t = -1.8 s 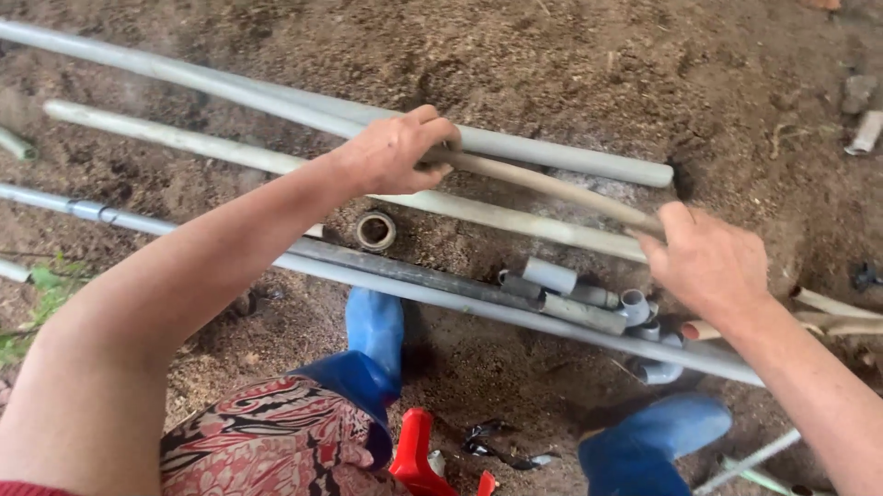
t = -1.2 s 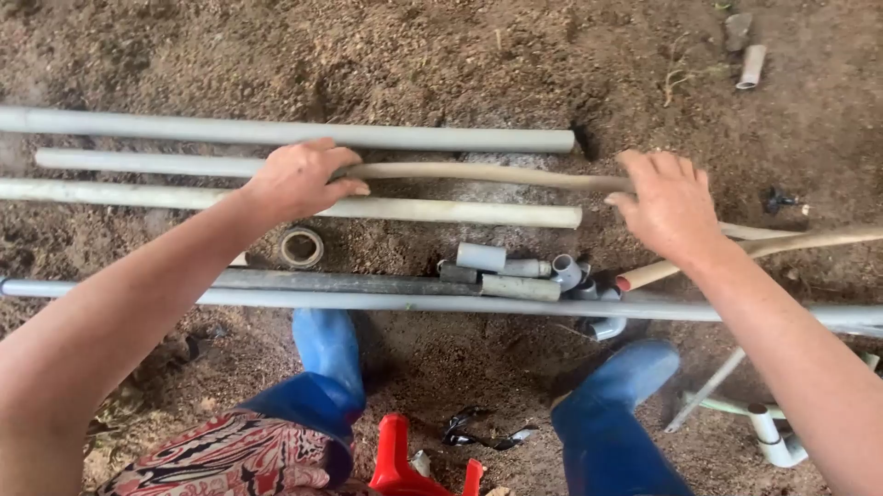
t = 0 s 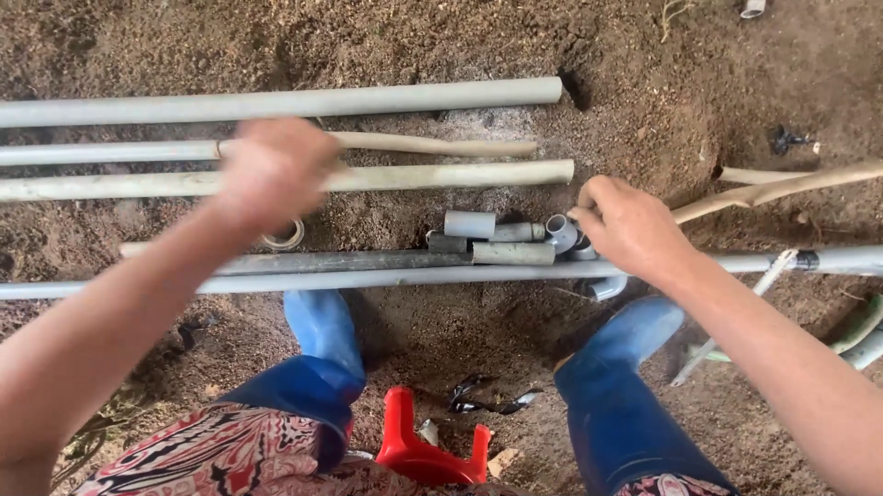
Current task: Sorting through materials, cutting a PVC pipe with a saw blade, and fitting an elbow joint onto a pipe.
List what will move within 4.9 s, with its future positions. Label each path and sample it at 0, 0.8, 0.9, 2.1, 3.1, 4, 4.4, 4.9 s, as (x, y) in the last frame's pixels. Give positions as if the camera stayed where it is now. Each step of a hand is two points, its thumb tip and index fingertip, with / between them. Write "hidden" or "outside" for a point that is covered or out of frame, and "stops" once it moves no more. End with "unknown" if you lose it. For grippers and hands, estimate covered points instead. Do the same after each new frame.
short gray-green pipe offcut: hidden hidden hidden (404, 173) (433, 163) hidden hidden hidden
short pale gray pipe offcut: (513, 254) (513, 254) (513, 254) (508, 281) hidden (513, 218) (521, 217) (522, 214)
light blue-gray PVC coupling: (470, 225) (461, 219) (461, 212) (465, 229) (465, 229) (463, 225) (450, 227) (438, 223)
left hand: (327, 161)/(321, 157) (444, 238)/(446, 201) (444, 230)/(442, 195) (424, 165)/(423, 150) (451, 184)/(445, 147) (443, 242)/(451, 207) (433, 245)/(435, 215) (429, 255)/(434, 236)
right hand: (581, 213)/(586, 204) (546, 205)/(554, 167) (546, 213)/(549, 175) (533, 250)/(518, 230) (537, 235)/(538, 214) (515, 230)/(509, 196) (526, 244)/(528, 231) (537, 259)/(538, 238)

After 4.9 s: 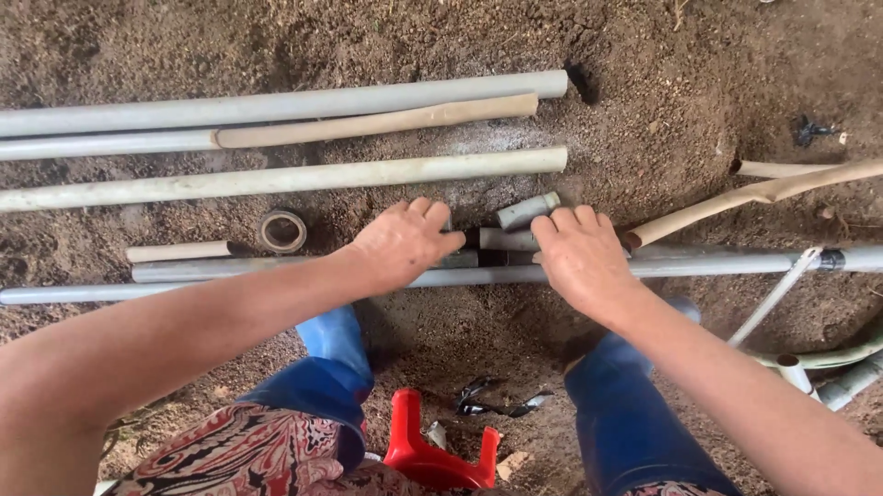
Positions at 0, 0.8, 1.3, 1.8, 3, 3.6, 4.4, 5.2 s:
wide light gray PVC pipe: (255, 107) (255, 107) (156, 124) (27, 151) (523, 122) stops
dirty cream PVC pipe: (255, 180) (254, 186) (188, 201) (188, 201) (134, 172) (530, 191) stops
short gray-green pipe offcut: hidden (431, 212) (328, 201) (255, 210) (275, 170) (354, 243) (407, 226) (389, 194)
short pale gray pipe offcut: (528, 211) (527, 231) stops
left hand: (434, 253)/(439, 234) (452, 236)/(424, 206) (319, 224)/(310, 191) (239, 228)/(247, 176) (281, 195)/(264, 152) (348, 273)/(342, 244) (399, 251)/(415, 214) (392, 213)/(394, 177)
right hand: (544, 257)/(545, 235) (551, 175)/(556, 146) (572, 141)/(567, 96) (506, 149)/(489, 88) (543, 149)/(536, 110) (551, 225)/(543, 204) (691, 222)/(686, 196) (768, 355)/(766, 343)

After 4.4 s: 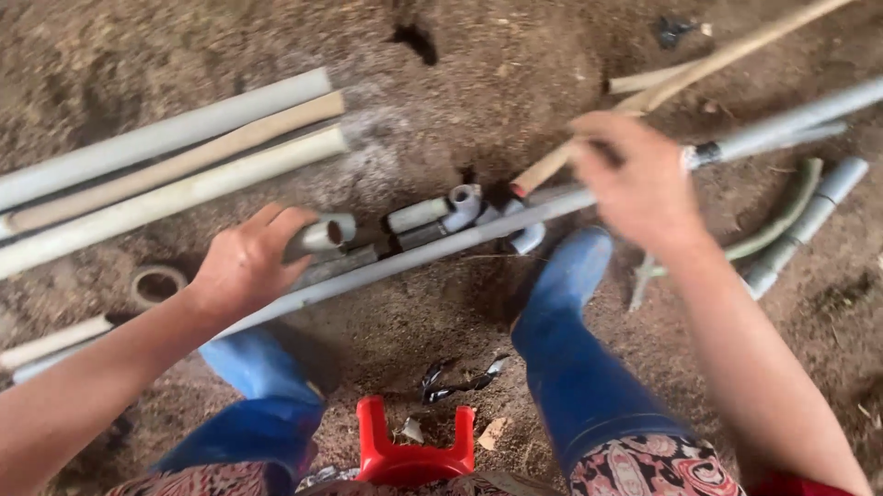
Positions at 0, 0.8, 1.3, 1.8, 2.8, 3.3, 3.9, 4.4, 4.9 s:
short gray-green pipe offcut: (312, 238) (296, 212) (300, 217) (299, 226) (294, 237) (292, 235) (287, 244) (293, 238) (283, 234)
metal hacksaw blade: (648, 262) (648, 262) (648, 262) (689, 232) hidden hidden (785, 189) (798, 173) hidden
stained gray narrow pipe: hidden (754, 153) (754, 153) (754, 153) (783, 153) (810, 189) (801, 173) outside (744, 220)
left hand: (312, 265)/(315, 225) (298, 229)/(290, 193) (304, 232)/(297, 190) (301, 237)/(303, 198) (295, 249)/(300, 212) (298, 249)/(297, 209) (292, 259)/(284, 220) (297, 259)/(295, 222) (282, 250)/(286, 208)
right hand: (574, 162)/(564, 137) (714, 273)/(711, 261) (699, 278)/(697, 265) (674, 288)/(680, 284) (684, 166)/(679, 169) (736, 193)/(734, 198) (743, 176)/(744, 179) (746, 164)/(742, 168) (765, 262)/(769, 264)

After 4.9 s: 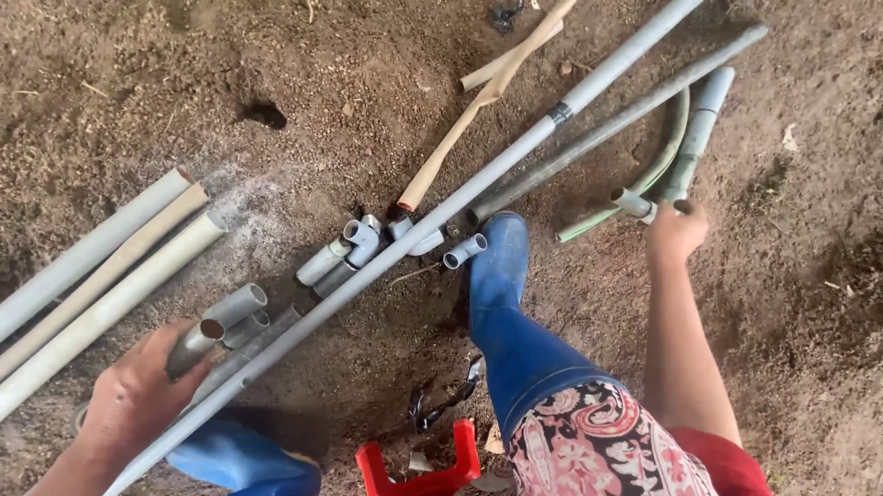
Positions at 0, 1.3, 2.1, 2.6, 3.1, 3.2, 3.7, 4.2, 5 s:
short gray-green pipe offcut: (193, 349) (194, 357) (174, 380) (167, 375) (165, 390) (165, 393) (163, 408) stops
metal hacksaw blade: hidden (688, 226) hidden hidden (324, 240) (323, 240) (362, 208) (344, 213) (339, 217)
L-shaped gray pipe with elbow joint: (691, 152) (690, 155) hidden hidden (26, 318) (23, 311) (107, 363) (134, 353) (143, 341)
left hand: (202, 361)/(193, 321) (207, 370)/(190, 329) (197, 389)/(178, 355) (189, 376)/(159, 339) (96, 313)/outside (47, 298)/(37, 262) (208, 333)/(189, 288) (210, 333)/(184, 285) (227, 311)/(203, 263)
right hand: (666, 200)/(672, 200) (651, 203)/(667, 226) unknown

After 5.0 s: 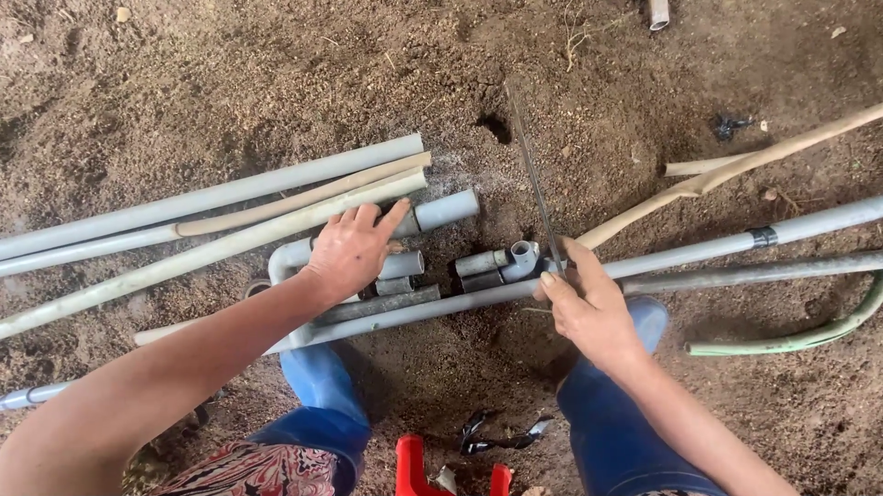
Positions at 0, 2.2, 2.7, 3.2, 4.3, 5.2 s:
metal hacksaw blade: (544, 214) hidden hidden (863, 370) (788, 328) (790, 325)
L-shaped gray pipe with elbow joint: (356, 237) (243, 308) stops
dark charcoal pipe: (328, 314) (328, 314) (328, 314) (328, 314) (303, 316) (270, 356)
left hand: (395, 243)/(402, 197) (264, 340)/(258, 329) (306, 308)/(303, 307) (308, 298)/(306, 300) (306, 324)/(299, 298) (296, 351)/(306, 318)

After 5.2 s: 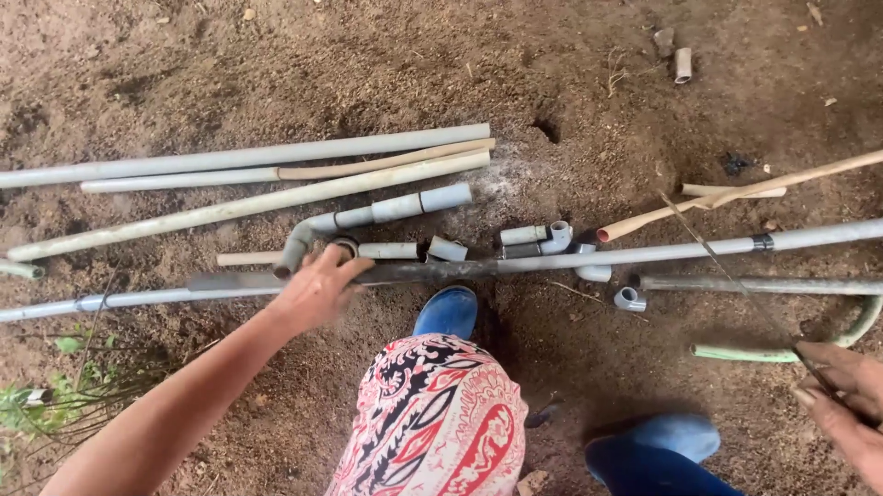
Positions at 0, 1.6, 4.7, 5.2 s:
metal hacksaw blade: (745, 292) (728, 299) (738, 292) (596, 200)
L-shaped gray pipe with elbow joint: (362, 216) (362, 216) (347, 219) (430, 193)
dark charcoal pipe: (342, 276) (380, 171) (336, 281) (336, 281)
left hand: (355, 285)/(369, 260) (422, 194)/(423, 148) (299, 215)/(253, 181) (419, 164)/(399, 103)
right hand: (812, 397)/(811, 343) (795, 392)/(786, 344) (754, 389)/(744, 355) (607, 263)/(617, 236)

